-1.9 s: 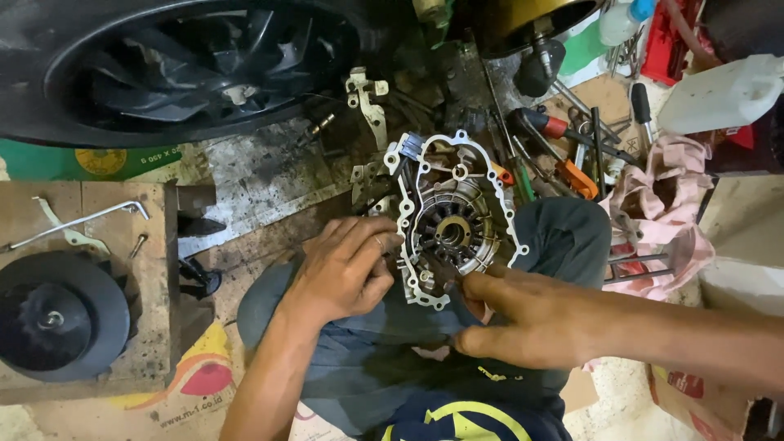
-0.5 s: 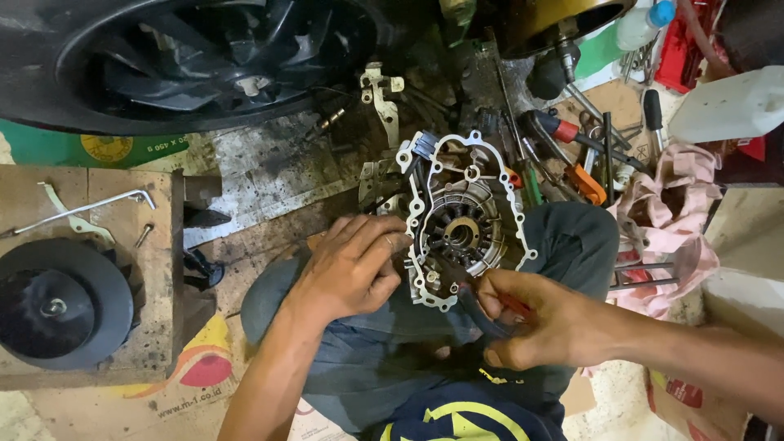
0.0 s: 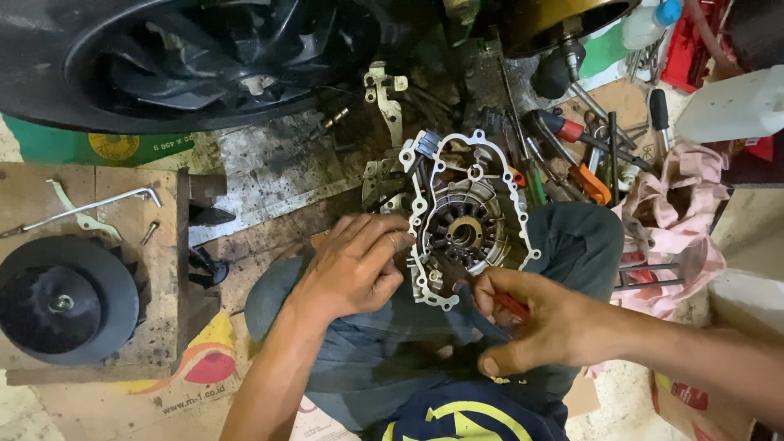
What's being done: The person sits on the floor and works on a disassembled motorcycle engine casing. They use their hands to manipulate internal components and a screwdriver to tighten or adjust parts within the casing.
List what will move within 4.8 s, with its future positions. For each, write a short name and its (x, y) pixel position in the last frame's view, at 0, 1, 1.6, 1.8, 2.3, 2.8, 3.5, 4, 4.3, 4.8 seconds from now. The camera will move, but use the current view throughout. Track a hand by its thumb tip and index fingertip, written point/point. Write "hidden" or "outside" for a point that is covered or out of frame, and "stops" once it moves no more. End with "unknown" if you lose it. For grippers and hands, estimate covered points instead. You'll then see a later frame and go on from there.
needle-nose pliers with red and blue handles: (473, 288) (472, 295) (485, 305) (487, 302) (489, 304) (483, 294) (483, 294) (460, 329) (449, 331) (525, 292)
left hand: (392, 260)/(408, 237) (393, 262)/(409, 239) (394, 262)/(410, 240) (393, 261)/(409, 241) (397, 260)/(410, 242) (398, 261)/(412, 243) (398, 261)/(414, 241) (428, 306)/(420, 271) (420, 291)/(419, 273) (415, 274)/(430, 257)
right hand: (489, 366)/(492, 321) (484, 377)/(498, 340) (513, 362)/(532, 352) (525, 355)/(509, 335) (513, 340)/(493, 336) (497, 326)/(500, 341) (494, 332)/(492, 337) (463, 376)/(460, 374) (448, 376)/(444, 372) (495, 334)/(500, 319)

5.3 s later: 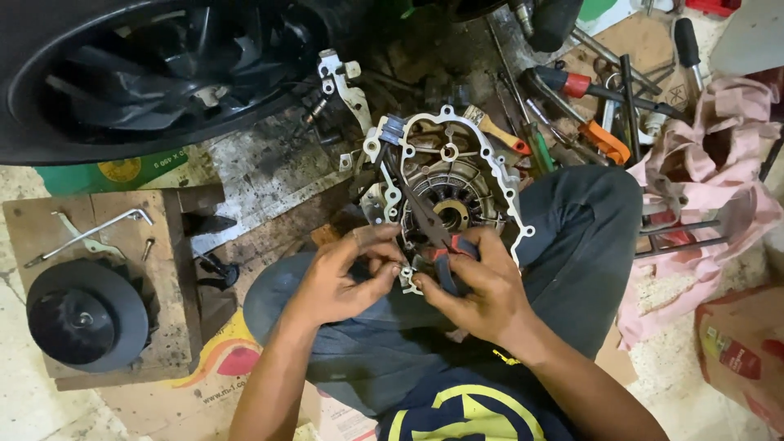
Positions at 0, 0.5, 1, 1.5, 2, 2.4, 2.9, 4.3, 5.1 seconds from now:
needle-nose pliers with red and blue handles: (443, 245) (464, 226) (450, 214) (447, 219) (441, 221) (437, 222) (439, 220) (419, 229) (417, 230)
left hand: (393, 264)/(397, 226) (396, 256)/(390, 219) (423, 283)/(423, 240) (414, 276)/(405, 218) (399, 259)/(402, 221) (400, 257)/(403, 221) (401, 256)/(400, 220) (405, 257)/(389, 233) (403, 259)/(392, 234)
right hand: (420, 274)/(435, 266) (431, 260)/(441, 247) (434, 259)/(449, 245) (430, 259)/(445, 250) (427, 256)/(443, 245) (427, 257)/(444, 249) (431, 255)/(452, 248) (422, 255)/(436, 246) (423, 253)/(436, 244)

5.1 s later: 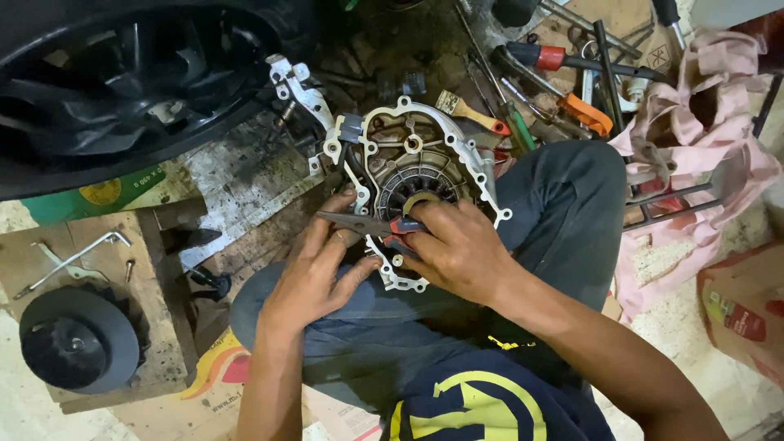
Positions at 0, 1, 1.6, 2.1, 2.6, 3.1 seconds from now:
needle-nose pliers with red and blue handles: (390, 229) (574, 185) (502, 208) (546, 79) (519, 92) (498, 97)
silver engine casing with stator: (420, 196) (415, 198) (415, 198) (415, 198) (415, 198) (403, 197)
left hand: (379, 260)/(365, 236) (367, 256)/(351, 222) (426, 260)/(422, 244) (298, 225)/(293, 225) (292, 210)/(291, 204) (334, 235)/(329, 206)
right hand: (400, 250)/(411, 240) (532, 224)/(553, 222) (477, 245)/(495, 222) (544, 103)/(558, 78) (559, 111)/(560, 117) (513, 187)/(503, 152)

